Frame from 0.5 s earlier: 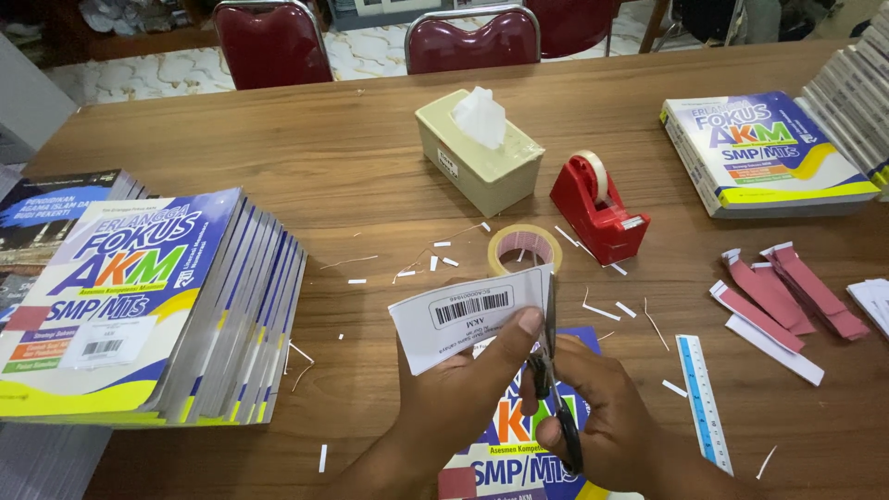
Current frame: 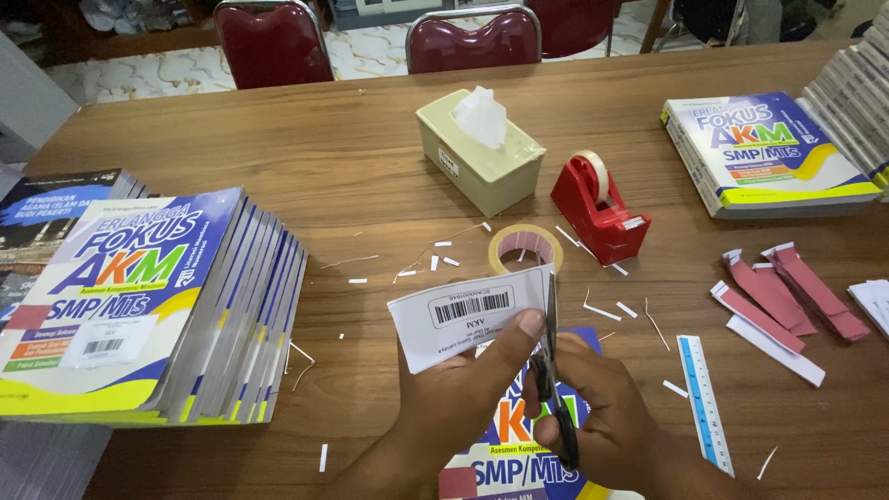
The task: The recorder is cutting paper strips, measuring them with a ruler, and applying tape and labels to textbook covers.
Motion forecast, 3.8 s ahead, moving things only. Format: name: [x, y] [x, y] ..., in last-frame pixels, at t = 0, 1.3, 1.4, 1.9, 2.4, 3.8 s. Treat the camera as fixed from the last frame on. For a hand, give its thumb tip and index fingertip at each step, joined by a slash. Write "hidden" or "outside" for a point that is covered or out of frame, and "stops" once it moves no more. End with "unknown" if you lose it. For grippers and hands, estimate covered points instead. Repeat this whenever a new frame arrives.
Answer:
white barcode label paper: [469, 317] [469, 317] [469, 317] [467, 317] [495, 340] [489, 318]
black-handled scissors: [550, 367] [551, 361] [552, 360] [551, 359] [572, 359] [577, 362]
left hand: [523, 332]/[528, 323] [525, 334]/[529, 329] [525, 334]/[530, 328] [521, 327]/[530, 338] [554, 345]/[547, 333] [533, 343]/[537, 331]
right hand: [538, 424]/[536, 411] [531, 418]/[543, 412] [528, 417]/[543, 413] [527, 416]/[544, 412] [543, 418]/[547, 400] [561, 425]/[556, 411]

